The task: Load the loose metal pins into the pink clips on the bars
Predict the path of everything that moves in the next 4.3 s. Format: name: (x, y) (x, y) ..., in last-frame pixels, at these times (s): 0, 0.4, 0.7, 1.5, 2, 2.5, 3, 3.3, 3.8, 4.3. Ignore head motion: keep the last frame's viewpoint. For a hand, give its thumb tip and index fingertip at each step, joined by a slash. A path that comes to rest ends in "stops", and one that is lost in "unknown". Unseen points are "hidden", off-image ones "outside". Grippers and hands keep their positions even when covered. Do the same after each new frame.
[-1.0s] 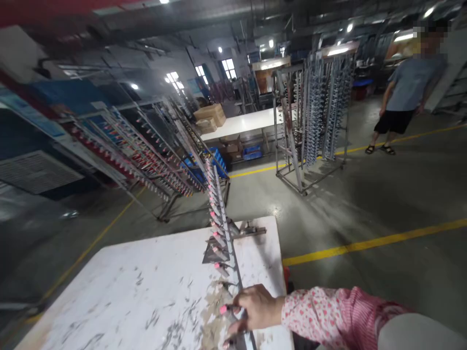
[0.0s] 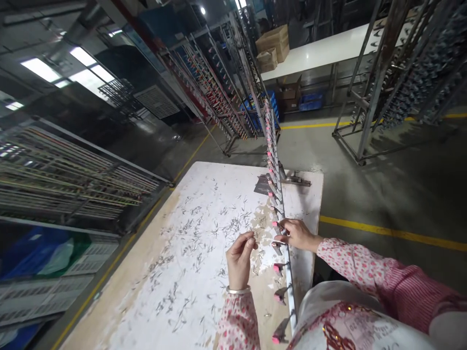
small metal pin: (255, 234) (271, 222) (274, 222) hidden hidden hidden hidden hidden hidden hidden
small metal pin: hidden hidden hidden hidden hidden (257, 255) (264, 247) (269, 248) (278, 245) hidden
left hand: (252, 240)/(253, 235) (266, 223)/(271, 221) (270, 222)/(275, 221) (257, 227)/(258, 217) (262, 252)/(262, 256) (254, 255)/(254, 255) (258, 250)/(260, 246) (263, 252)/(265, 248) (272, 249)/(279, 244) (268, 251)/(268, 242)
right hand: (274, 238)/(279, 232) (274, 237)/(278, 232) (273, 237)/(279, 232) (278, 240)/(280, 230) (283, 258)/(280, 245) (276, 260)/(279, 248) (279, 256)/(281, 249) (279, 256)/(281, 249) (277, 259)/(281, 250) (279, 260)/(279, 247)

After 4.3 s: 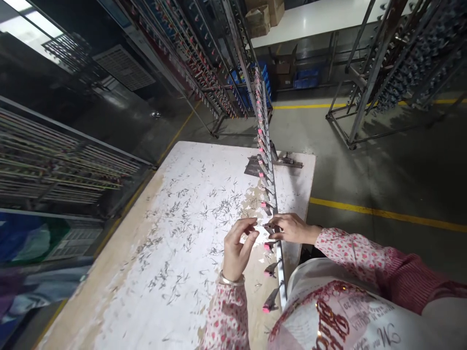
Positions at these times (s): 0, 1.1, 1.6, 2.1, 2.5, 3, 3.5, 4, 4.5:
small metal pin: hidden hidden hidden hidden (249, 237) (265, 245) (271, 246) hidden hidden
left hand: (257, 231)/(257, 222) (249, 233)/(249, 232) unknown
right hand: (268, 239)/(269, 227) (282, 234)/(281, 227) (272, 261)/(270, 243) (272, 257)/(274, 244) (270, 258)/(274, 243) (273, 253)/(275, 245) (273, 253)/(276, 245) (277, 258)/(278, 243) (279, 281)/(279, 264)

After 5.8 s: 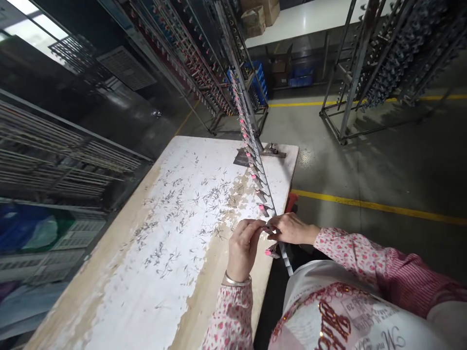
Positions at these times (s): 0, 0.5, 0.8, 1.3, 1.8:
small metal pin: hidden hidden hidden (235, 250) (266, 246)
left hand: (262, 229)/(267, 226) (237, 262)/(235, 261) (244, 257)/(245, 259) (237, 252)/(237, 251) (259, 251)/(258, 247)
right hand: (268, 237)/(271, 231) (292, 244)/(289, 237) (274, 261)/(273, 247) (273, 263)/(273, 247) (274, 256)/(277, 245)

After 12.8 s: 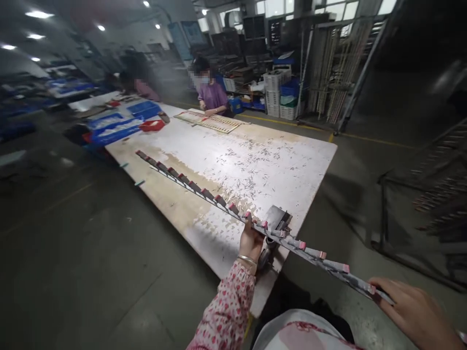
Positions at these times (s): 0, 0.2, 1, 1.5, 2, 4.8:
metal bar with pink clips: (269, 233) (268, 230) (276, 227) (268, 228) (258, 229) hidden
left hand: (251, 213)/(252, 222) (253, 208)/(257, 217) (263, 212)/(270, 220) (245, 231)/(245, 230) (235, 207)/(233, 206) unknown
right hand: (374, 288)/(368, 286) (361, 331)/(357, 323) unknown

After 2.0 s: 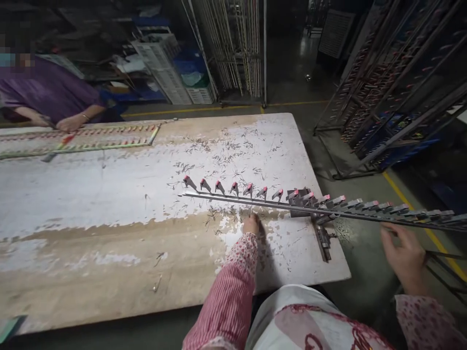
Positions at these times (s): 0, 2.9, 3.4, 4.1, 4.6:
metal bar with pink clips: (321, 209) hidden (270, 250) (255, 263) (250, 262)
small metal pin: hidden (251, 262) (200, 288) (143, 349) (133, 347)
right hand: (383, 230)/(382, 227) (250, 267)/(251, 266) (198, 296)/(203, 290) outside outside

